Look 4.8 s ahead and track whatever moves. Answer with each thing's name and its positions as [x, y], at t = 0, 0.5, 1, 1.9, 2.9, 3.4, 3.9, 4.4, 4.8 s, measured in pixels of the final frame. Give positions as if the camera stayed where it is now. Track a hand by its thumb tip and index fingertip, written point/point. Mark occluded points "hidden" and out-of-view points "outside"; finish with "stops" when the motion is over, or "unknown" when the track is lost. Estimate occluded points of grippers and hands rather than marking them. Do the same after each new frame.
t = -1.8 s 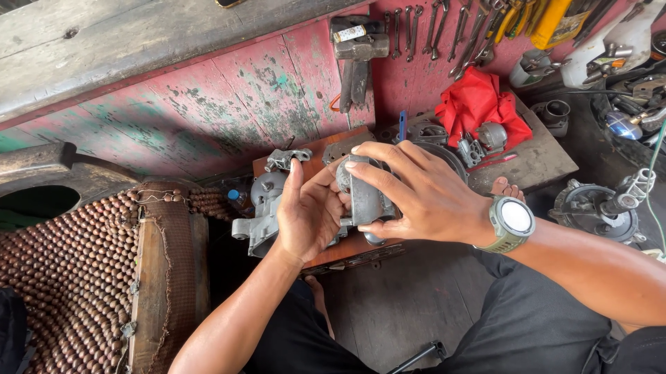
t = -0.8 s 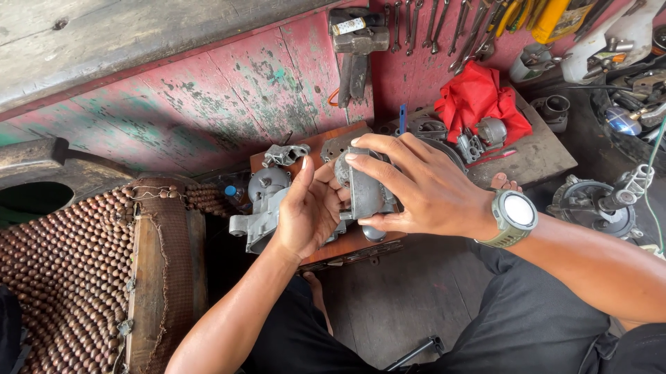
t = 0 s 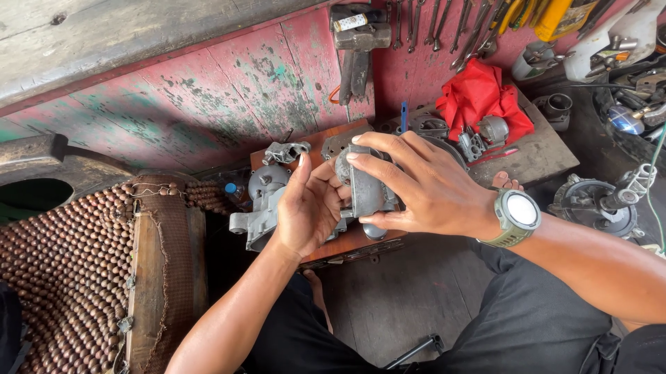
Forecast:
grey metal gear housing: [365, 187] [365, 188] [365, 184] [357, 180] [357, 179] [358, 185] [352, 185] stops
blue-handled scraper knife: [404, 119] [404, 120] [405, 118] [399, 123] [391, 125] [387, 129] hidden hidden hidden
left hand: [305, 157]/[362, 153] [300, 152]/[362, 150] [307, 157]/[357, 148] [363, 191]/[356, 156] [356, 183]/[350, 148] [366, 186]/[360, 159] [357, 176]/[348, 159] [355, 182]/[344, 153] [354, 181]/[346, 158]
right hand: [358, 218]/[356, 156] [358, 219]/[356, 159] [357, 215]/[355, 155] [355, 218]/[349, 156] [363, 228]/[354, 151] [353, 224]/[349, 165] [404, 163]/[381, 148] [384, 166]/[368, 161] [386, 166]/[366, 161]

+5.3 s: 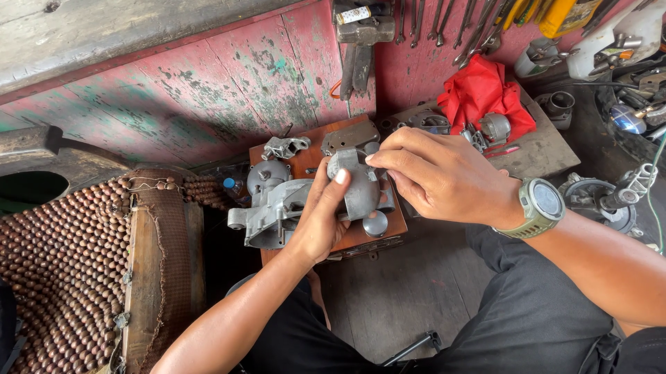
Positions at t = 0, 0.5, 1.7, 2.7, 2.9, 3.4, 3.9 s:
right hand: [393, 160]/[373, 157] [391, 163]/[374, 158] [402, 160]/[379, 162] [398, 164]/[376, 170] [393, 174]/[375, 178] [385, 176]/[374, 177] [391, 167]/[377, 168]

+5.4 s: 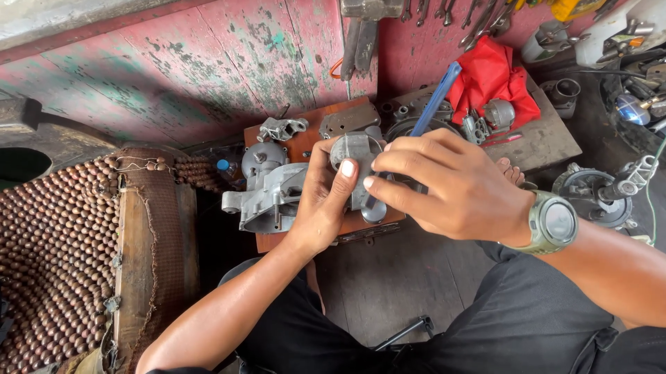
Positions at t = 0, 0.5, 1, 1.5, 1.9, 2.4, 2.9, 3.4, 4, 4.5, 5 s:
grey metal gear housing: [359, 166] [364, 169] [363, 169] [364, 170] [370, 181] [370, 176] [369, 173] [364, 168] [365, 169] [365, 164] [367, 170]
blue-handled scraper knife: [428, 112] [444, 89] [439, 96] [441, 94] [444, 97] [445, 93] [444, 94] [445, 88] [439, 93] [446, 88] [442, 97]
left hand: [351, 167]/[355, 146] [368, 182]/[348, 155] [371, 186]/[354, 142] [370, 181]/[342, 130] [360, 155]/[374, 153] [362, 164]/[368, 142] [364, 169]/[364, 139] [375, 184]/[366, 145] [381, 185]/[364, 144] [377, 179]/[363, 133] [389, 192]/[364, 144]
right hand: [392, 182]/[373, 184] [405, 141]/[392, 139] [399, 150]/[393, 151] [399, 149]/[389, 149] [393, 147]/[379, 143] [394, 141]/[382, 140] [397, 147]/[385, 146] [400, 141]/[385, 139] [396, 155]/[384, 153] [399, 142]/[385, 139] [397, 156]/[383, 155]

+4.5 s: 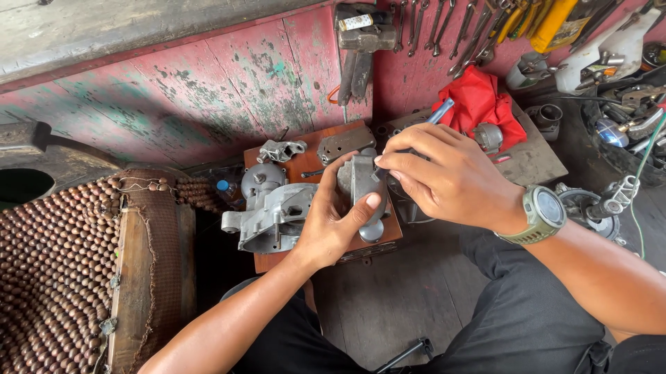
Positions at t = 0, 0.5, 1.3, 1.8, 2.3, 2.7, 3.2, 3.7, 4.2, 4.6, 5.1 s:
grey metal gear housing: [363, 184] [365, 190] [363, 187] [365, 189] [363, 188] [367, 192] [366, 194] [366, 203] [368, 207] [370, 212] [371, 217]
blue-handled scraper knife: [436, 115] [432, 123] [429, 124] [439, 116] [431, 123] [440, 116] [432, 123] [435, 119] [429, 124] stops
left hand: [375, 198]/[360, 155] [387, 210]/[362, 165] [383, 205]/[357, 155] [387, 211]/[360, 165] [386, 211]/[364, 159] [378, 208]/[366, 158] [373, 203]/[369, 159] [379, 211]/[375, 172] [382, 214]/[377, 182] [383, 216]/[380, 186] [372, 199]/[385, 178]
right hand: [394, 164]/[381, 161] [393, 176]/[380, 175] [389, 180]/[378, 177] [395, 166]/[384, 165] [391, 180]/[381, 178] [398, 166]/[386, 166] [392, 176]/[383, 175] [394, 169]/[384, 168] [390, 180]/[379, 176] stops

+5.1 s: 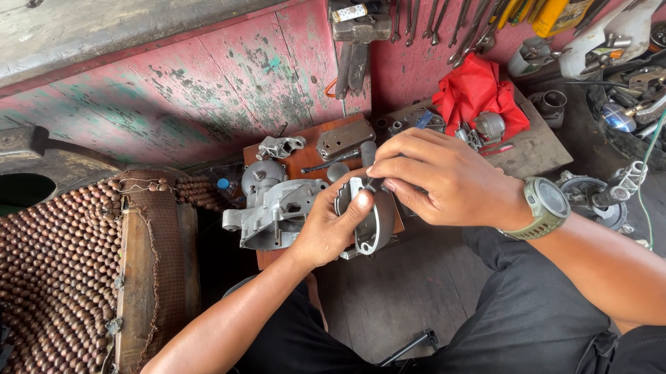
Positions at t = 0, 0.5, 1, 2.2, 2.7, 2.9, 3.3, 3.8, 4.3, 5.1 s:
grey metal gear housing: [367, 213] [365, 205] [366, 205] [363, 210] [364, 193] [363, 189] [361, 191] [361, 191] [366, 192] [365, 195]
left hand: [367, 195]/[382, 173] [354, 179]/[368, 190] [363, 184]/[370, 181] [336, 176]/[345, 216] [352, 193]/[360, 159] [376, 203]/[362, 165] [380, 208]/[350, 158] [381, 206]/[347, 154] [384, 207]/[353, 176] [390, 215]/[345, 152]
right hand: [386, 179]/[373, 173] [390, 164]/[377, 158] [391, 166]/[379, 159] [365, 236]/[351, 169] [366, 221]/[361, 156] [360, 228]/[357, 155] [366, 237]/[357, 146] [364, 225]/[358, 140] [370, 218]/[359, 143] [374, 220]/[361, 151]

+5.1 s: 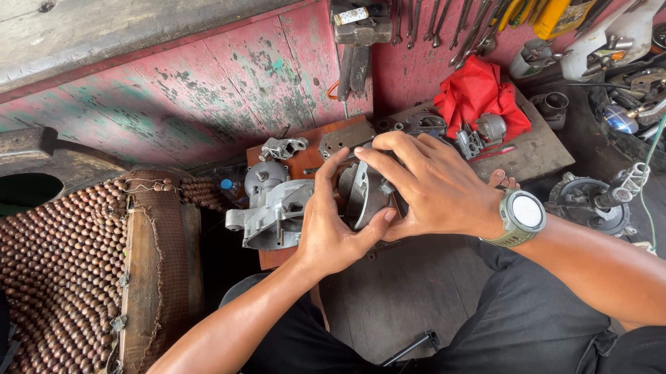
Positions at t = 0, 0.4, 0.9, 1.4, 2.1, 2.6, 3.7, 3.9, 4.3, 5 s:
blue-handled scraper knife: hidden [428, 131] [434, 128] [436, 129] [435, 122] [429, 112] [412, 115] [409, 119] stops
left hand: [390, 213]/[345, 151] [382, 206]/[379, 173] [388, 216]/[366, 158] [341, 176]/[380, 176] [332, 166]/[369, 151] [335, 168]/[367, 149] [332, 168]/[367, 156] [331, 167]/[366, 159] [332, 168]/[365, 160] [324, 166]/[362, 162]
right hand: [373, 218]/[361, 150] [366, 218]/[360, 155] [374, 222]/[358, 150] [367, 241]/[357, 150] [376, 195]/[380, 163] [373, 195]/[384, 171] [386, 176]/[375, 172] [385, 182]/[373, 179] [384, 175]/[373, 175] [382, 175]/[368, 174]

